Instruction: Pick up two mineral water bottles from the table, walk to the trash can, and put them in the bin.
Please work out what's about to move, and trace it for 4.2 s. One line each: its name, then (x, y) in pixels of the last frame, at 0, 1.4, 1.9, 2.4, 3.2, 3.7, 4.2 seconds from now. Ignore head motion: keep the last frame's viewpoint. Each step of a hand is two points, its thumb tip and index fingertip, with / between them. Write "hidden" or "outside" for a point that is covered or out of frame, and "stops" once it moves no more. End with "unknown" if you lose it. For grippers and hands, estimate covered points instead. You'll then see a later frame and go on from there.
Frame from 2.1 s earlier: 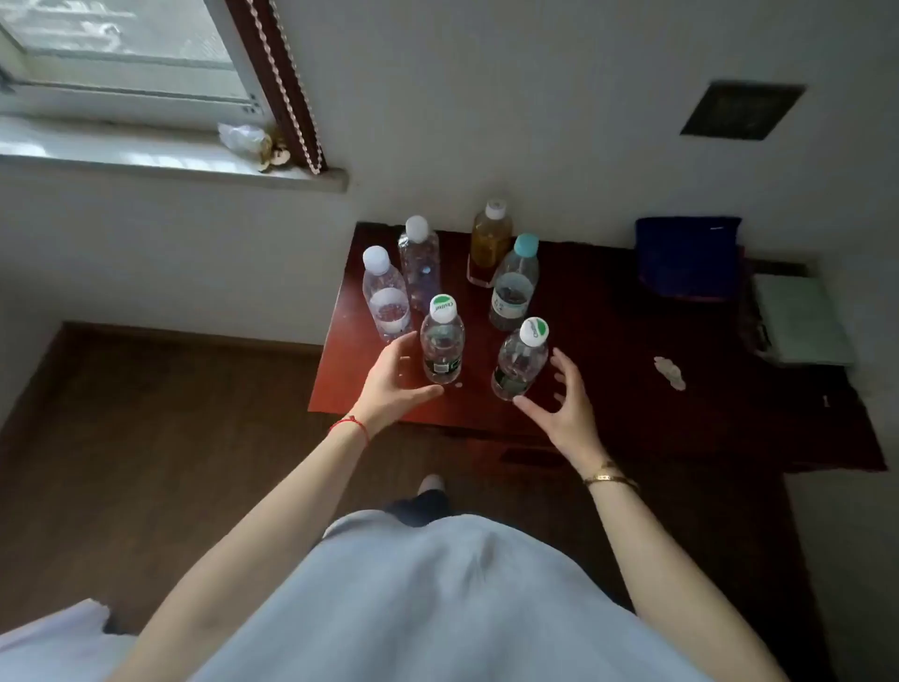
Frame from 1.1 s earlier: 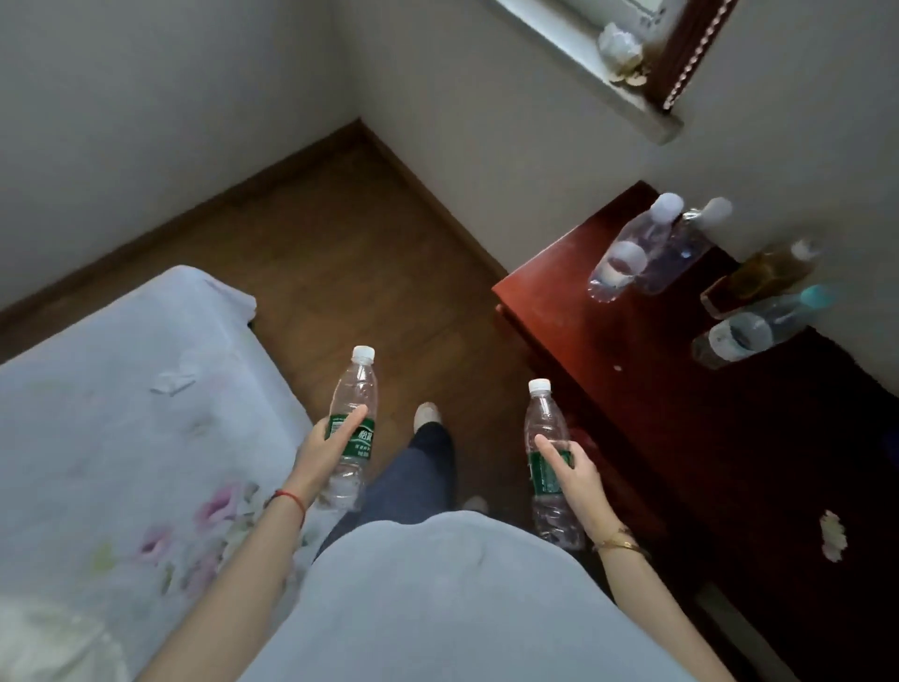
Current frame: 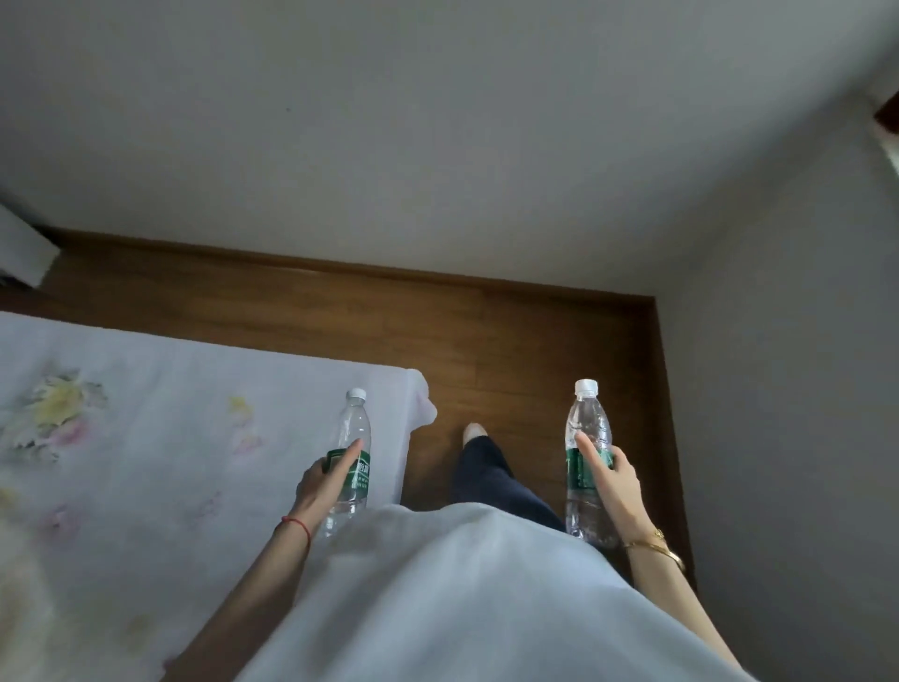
green-label water bottle: (348, 461) (80, 203) outside outside outside outside outside
green-label water bottle: (590, 464) (168, 89) outside outside outside outside outside
left hand: (359, 438)/(354, 467) (71, 188)/(100, 219) outside outside outside outside outside
right hand: (575, 440)/(586, 446) (140, 85)/(165, 98) outside/(5, 97) outside outside outside outside

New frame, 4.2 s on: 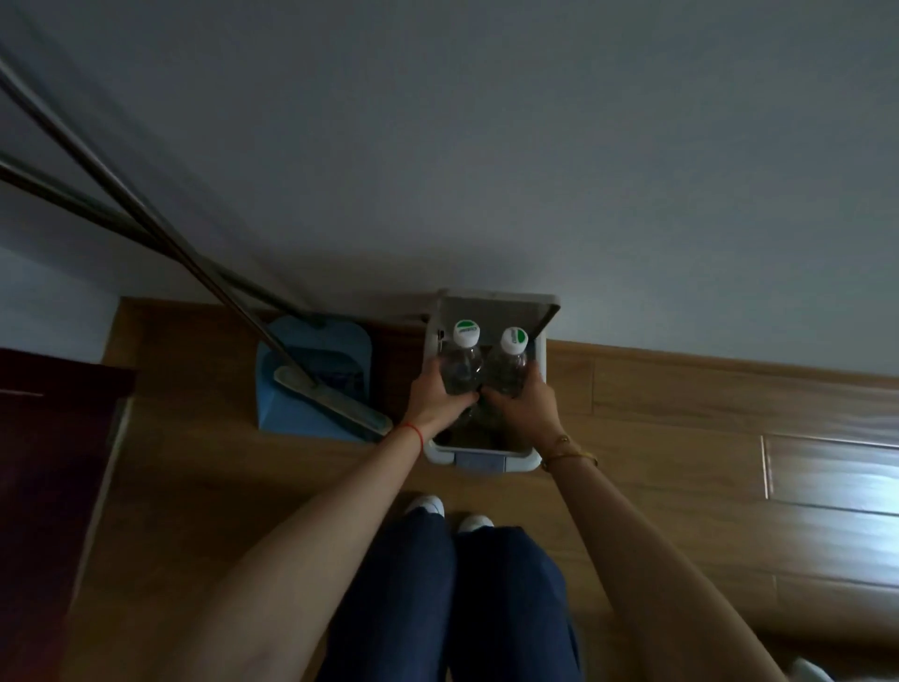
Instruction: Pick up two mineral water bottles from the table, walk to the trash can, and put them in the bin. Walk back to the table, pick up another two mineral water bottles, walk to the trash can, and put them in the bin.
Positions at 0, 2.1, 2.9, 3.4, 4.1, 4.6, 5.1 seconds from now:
left hand: (482, 394)/(464, 365) outside outside outside outside unknown
right hand: (484, 391)/(511, 366) outside outside outside outside unknown

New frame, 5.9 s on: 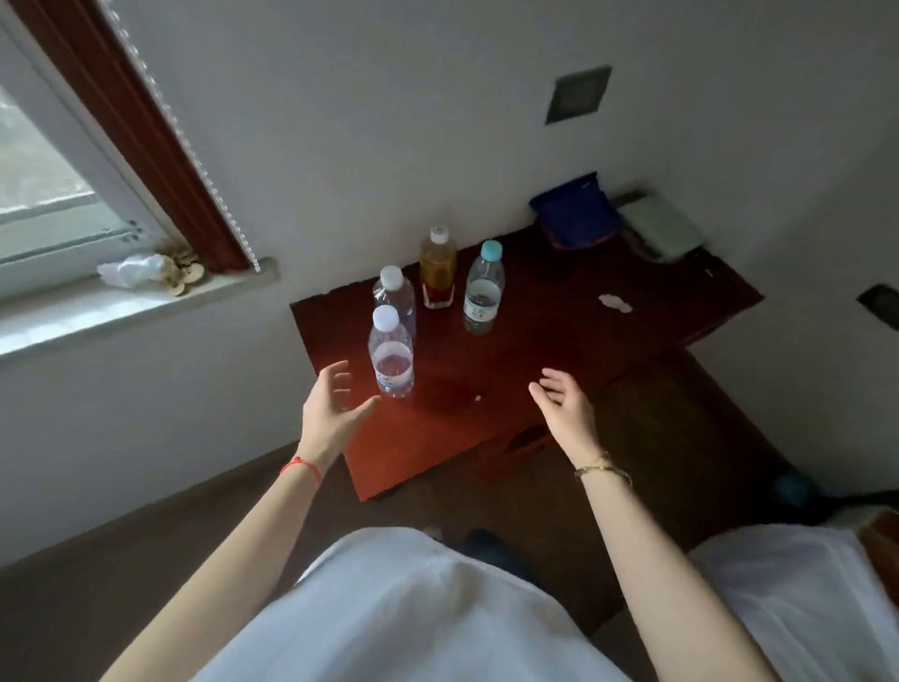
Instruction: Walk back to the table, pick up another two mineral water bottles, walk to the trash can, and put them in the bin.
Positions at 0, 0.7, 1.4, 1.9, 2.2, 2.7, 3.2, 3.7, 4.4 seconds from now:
water bottle with pale blue-white label: (392, 356) (372, 355) outside outside outside outside hidden hidden hidden
teal-capped water bottle: (483, 290) (480, 292) (427, 477) (162, 663) outside outside hidden hidden hidden
left hand: (380, 401)/(350, 370) (392, 347)/(367, 356) outside outside outside unknown
right hand: (531, 388)/(541, 377) (472, 291)/(481, 282) (401, 484)/(408, 477) outside/(140, 674) outside outside unknown

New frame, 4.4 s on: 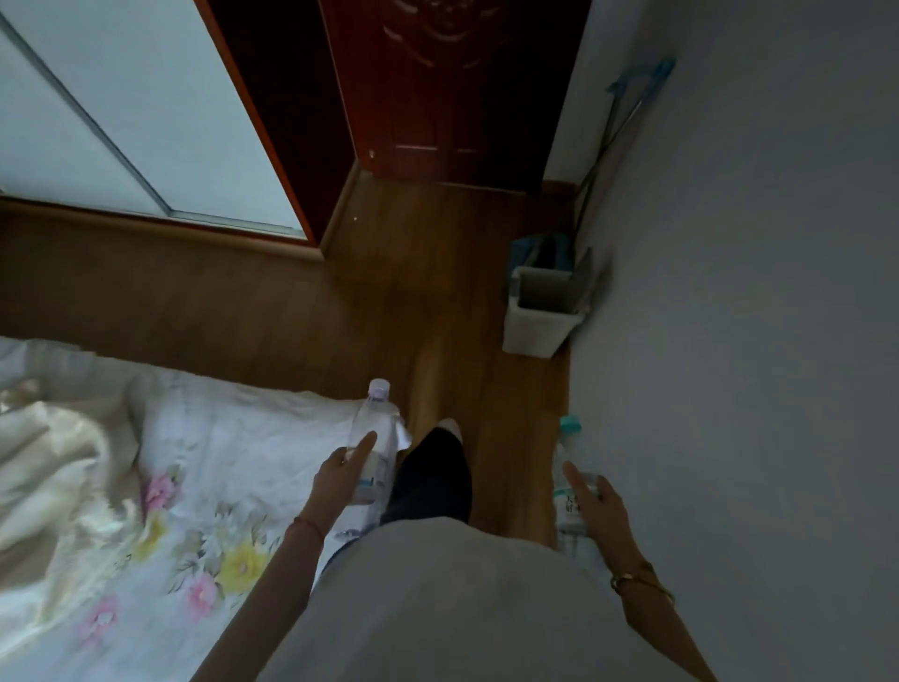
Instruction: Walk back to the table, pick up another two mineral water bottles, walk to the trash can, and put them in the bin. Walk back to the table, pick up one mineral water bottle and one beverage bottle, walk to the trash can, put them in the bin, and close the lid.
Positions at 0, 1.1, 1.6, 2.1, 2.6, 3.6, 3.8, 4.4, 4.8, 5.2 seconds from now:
water bottle with pale blue-white label: (368, 453) (501, 78) (572, 152) (557, 263) (551, 251) hidden hidden hidden hidden hidden
teal-capped water bottle: (576, 489) (581, 151) (570, 197) (554, 285) (550, 282) (550, 282) hidden hidden hidden hidden
left hand: (378, 443)/(369, 454) (517, 57)/(502, 86) (567, 151)/(576, 156) (548, 269)/(558, 265) (545, 248)/(562, 247) (503, 181)/(497, 178) (518, 209)/(514, 215) (615, 404)/(606, 401) (618, 651)/(611, 641) outside
right hand: (563, 461)/(566, 479) (587, 133)/(590, 154) (567, 186)/(576, 207) (548, 274)/(561, 292) (546, 272)/(556, 290) (400, 240)/(401, 251) (383, 260)/(384, 270) (407, 429)/(409, 434) (377, 575)/(378, 572) outside

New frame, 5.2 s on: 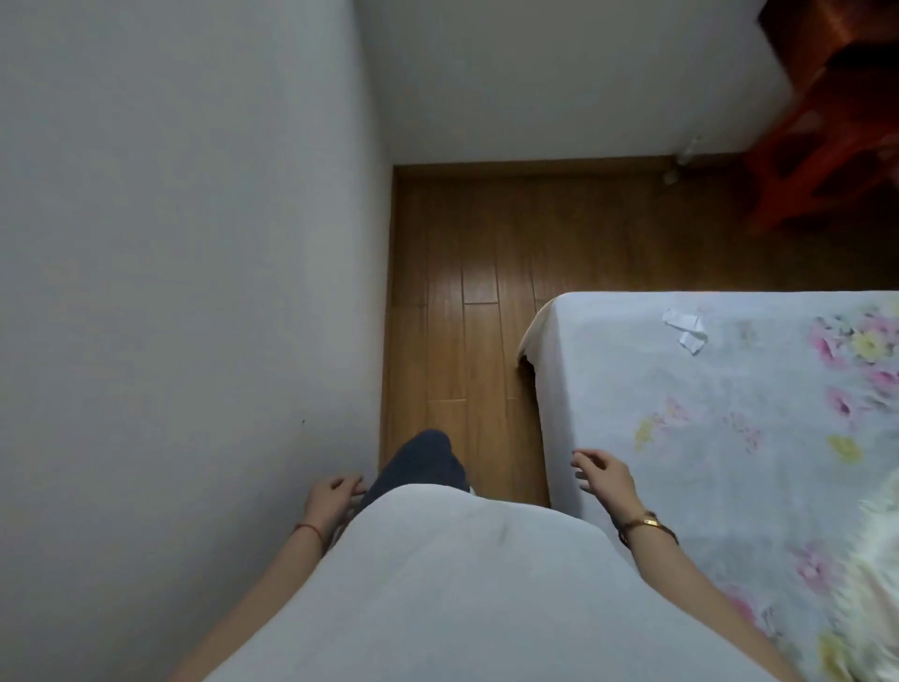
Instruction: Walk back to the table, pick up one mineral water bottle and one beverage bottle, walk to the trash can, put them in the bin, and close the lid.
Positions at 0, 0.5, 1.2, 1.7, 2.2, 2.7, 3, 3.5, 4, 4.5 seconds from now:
clear square bottle with white cap: hidden outside outside outside outside outside outside outside outside (894, 25)
left hand: (357, 484)/(363, 492) (394, 237)/(399, 238) (542, 94)/(541, 103) (703, 48)/(692, 60) (835, 42)/(835, 41) outside outside outside outside outside
right hand: (576, 462)/(570, 460) (567, 268)/(562, 269) (674, 165)/(670, 164) (748, 159)/(745, 159) (893, 148)/(890, 146) outside outside outside outside outside

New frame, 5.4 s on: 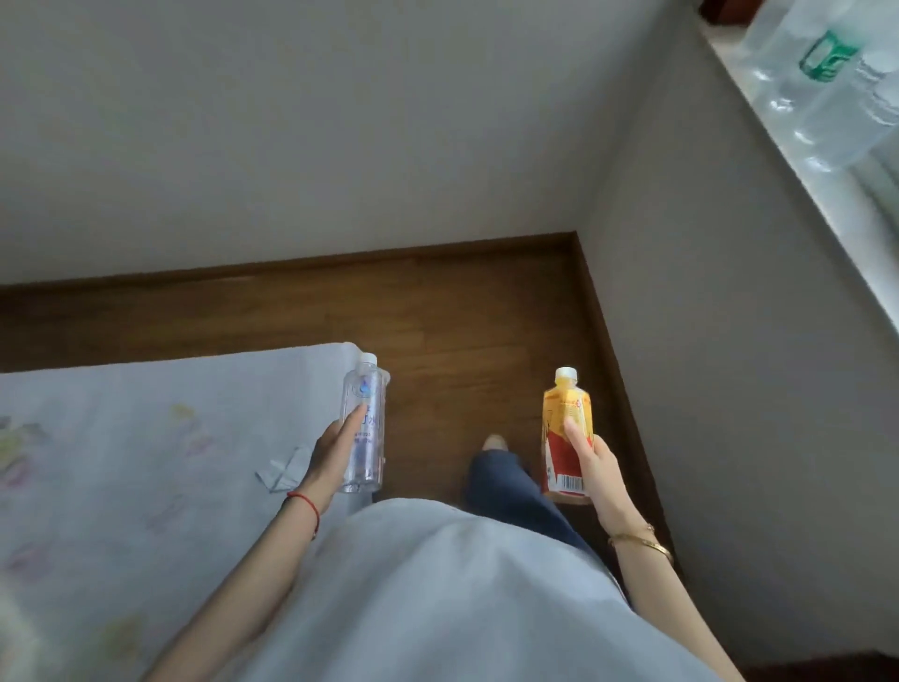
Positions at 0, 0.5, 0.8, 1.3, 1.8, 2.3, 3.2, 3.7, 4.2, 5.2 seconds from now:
clear square bottle with white cap: (364, 425) (316, 269) (258, 250) (74, 223) outside outside outside outside outside outside
yellow and red beverage bottle: (567, 437) (467, 215) (372, 166) (176, 109) outside outside outside outside outside outside
left hand: (365, 404)/(374, 428) (308, 247)/(325, 270) (243, 229)/(263, 247) (49, 202)/(84, 229) outside outside outside outside outside outside
right hand: (557, 422)/(563, 433) (455, 199)/(470, 219) (351, 148)/(378, 175) (162, 104)/(187, 120) outside outside outside outside outside outside

